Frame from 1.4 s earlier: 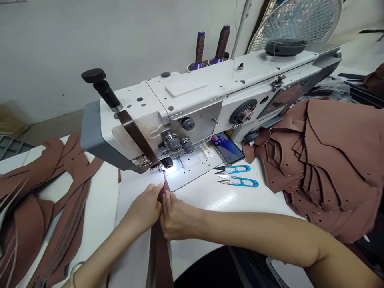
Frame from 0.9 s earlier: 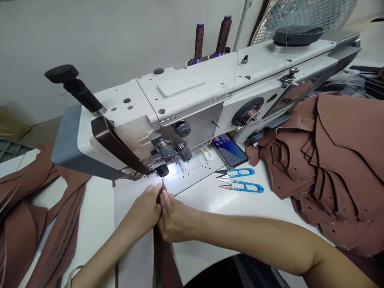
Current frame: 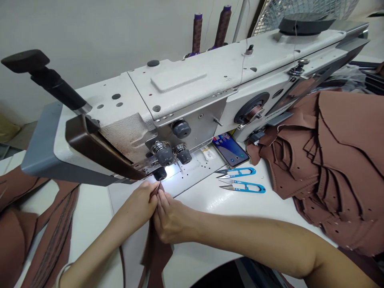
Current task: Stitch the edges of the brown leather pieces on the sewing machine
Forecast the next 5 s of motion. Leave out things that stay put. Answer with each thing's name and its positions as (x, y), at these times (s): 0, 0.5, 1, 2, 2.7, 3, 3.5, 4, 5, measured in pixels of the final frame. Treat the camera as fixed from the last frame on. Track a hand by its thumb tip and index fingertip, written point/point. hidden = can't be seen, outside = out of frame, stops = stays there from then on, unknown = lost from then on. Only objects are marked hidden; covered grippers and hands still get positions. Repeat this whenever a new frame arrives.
brown leather panel with grey backing and edge strip: (147, 244) (141, 241) (136, 227) (142, 220) (139, 215) (140, 211) (136, 206) (130, 201) (131, 198)
left hand: (153, 193)/(161, 190) (152, 202)/(162, 186) (148, 201)/(158, 183) (150, 194)/(155, 184) (152, 191)/(158, 188) (153, 192)/(158, 184) (154, 190)/(160, 187) (151, 200)/(158, 198) (154, 185)/(160, 187)
right hand: (157, 219)/(154, 207) (156, 222)/(154, 215) (157, 219)/(152, 209) (161, 205)/(159, 200) (160, 201)/(159, 196) (161, 211)/(156, 202) (160, 213)/(154, 202) (160, 227)/(154, 211) (156, 217)/(151, 203)

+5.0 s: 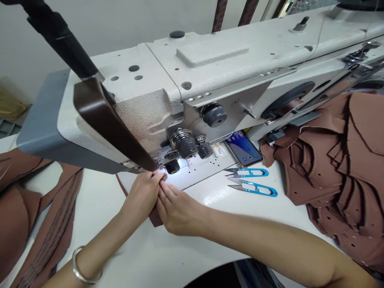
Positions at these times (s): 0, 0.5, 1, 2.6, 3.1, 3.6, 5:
brown leather panel with grey backing and edge strip: (135, 188) (134, 185) (131, 182) hidden (106, 252) (106, 215) outside
left hand: (159, 176)/(165, 179) (154, 178)/(160, 173) (151, 174)/(160, 171) unknown
right hand: (160, 209)/(155, 194) (162, 205)/(153, 187) (162, 206)/(153, 189) (161, 247)/(142, 241) (121, 215)/(119, 211) (132, 204)/(130, 206) (138, 268)/(129, 257)

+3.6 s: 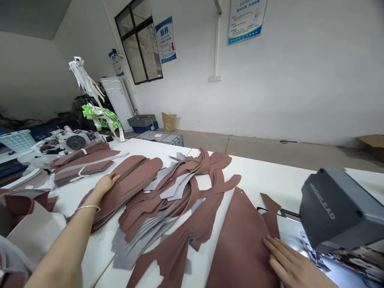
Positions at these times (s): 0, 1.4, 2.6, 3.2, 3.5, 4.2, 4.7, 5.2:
brown leather panel with grey backing and edge strip: (243, 244) outside outside outside outside outside outside outside
long brown leather piece with grey backing: (120, 184) (199, 252) outside outside outside outside outside outside
left hand: (119, 175)/(117, 173) outside (303, 276)/(311, 266) (309, 276)/(315, 266) (316, 277)/(313, 261) outside/(319, 279) (293, 276)/(300, 260) outside
right hand: (284, 265)/(271, 261) outside outside outside outside outside outside outside

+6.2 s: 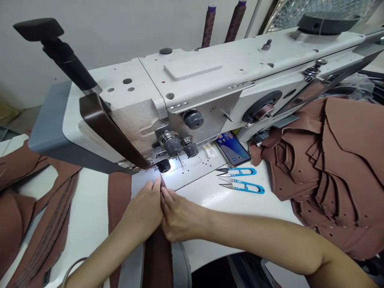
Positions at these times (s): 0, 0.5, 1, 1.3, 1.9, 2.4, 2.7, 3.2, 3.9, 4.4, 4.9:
brown leather panel with grey backing and edge strip: (155, 252) (153, 252) (150, 253) (148, 253) (144, 248) (139, 240) (136, 228) (123, 207) (119, 195) (116, 190) (117, 187)
long brown leather piece with grey backing: (139, 220) (138, 220) (137, 217) (137, 213) (137, 196) (140, 183) (140, 181) (142, 179) (145, 178) (152, 179) hidden
left hand: (153, 197)/(159, 180) (151, 200)/(160, 181) (150, 201)/(159, 181) (151, 201)/(160, 183) (151, 191)/(160, 180) (145, 191)/(156, 178) (147, 193)/(158, 187) (153, 186)/(160, 186) (153, 187)/(159, 186) (154, 184)/(159, 174) (148, 180)/(153, 184)
right hand: (163, 215)/(158, 205) (163, 216)/(161, 210) (162, 214)/(160, 207) (163, 214)/(160, 206) (162, 209)/(158, 201) (163, 210)/(163, 204) (161, 209)/(159, 200) (160, 205)/(155, 195) (162, 207)/(157, 198) (160, 208)/(157, 200) (157, 205)/(150, 191)

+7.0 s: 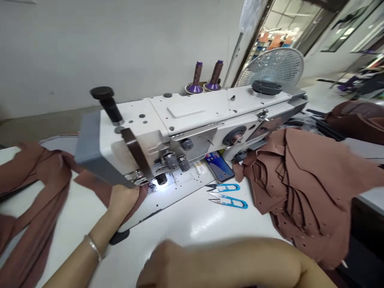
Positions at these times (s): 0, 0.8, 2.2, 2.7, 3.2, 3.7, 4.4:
brown leather panel with grey backing and edge strip: (99, 184) (105, 212) outside hidden hidden hidden hidden
long brown leather piece with grey backing: (66, 144) (88, 175) hidden hidden hidden hidden hidden
narrow curved brown leather strip: (42, 216) (42, 216) (42, 216) (42, 216) (42, 216) outside hidden
left hand: (136, 182)/(138, 189) (101, 231)/(99, 222) unknown
right hand: outside (151, 223)/(143, 225) unknown

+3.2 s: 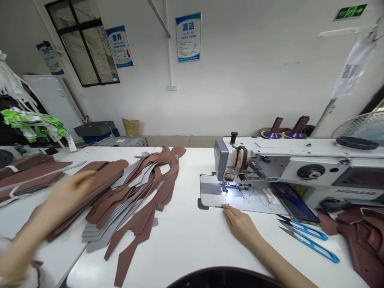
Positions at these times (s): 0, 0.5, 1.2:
narrow curved brown leather strip: (153, 204) (166, 186) (171, 173)
left hand: (112, 174)/(115, 172) (174, 172)/(171, 172) (187, 158)/(184, 161)
right hand: (229, 213)/(223, 212) (232, 211)/(224, 210) (211, 198)/(212, 184)

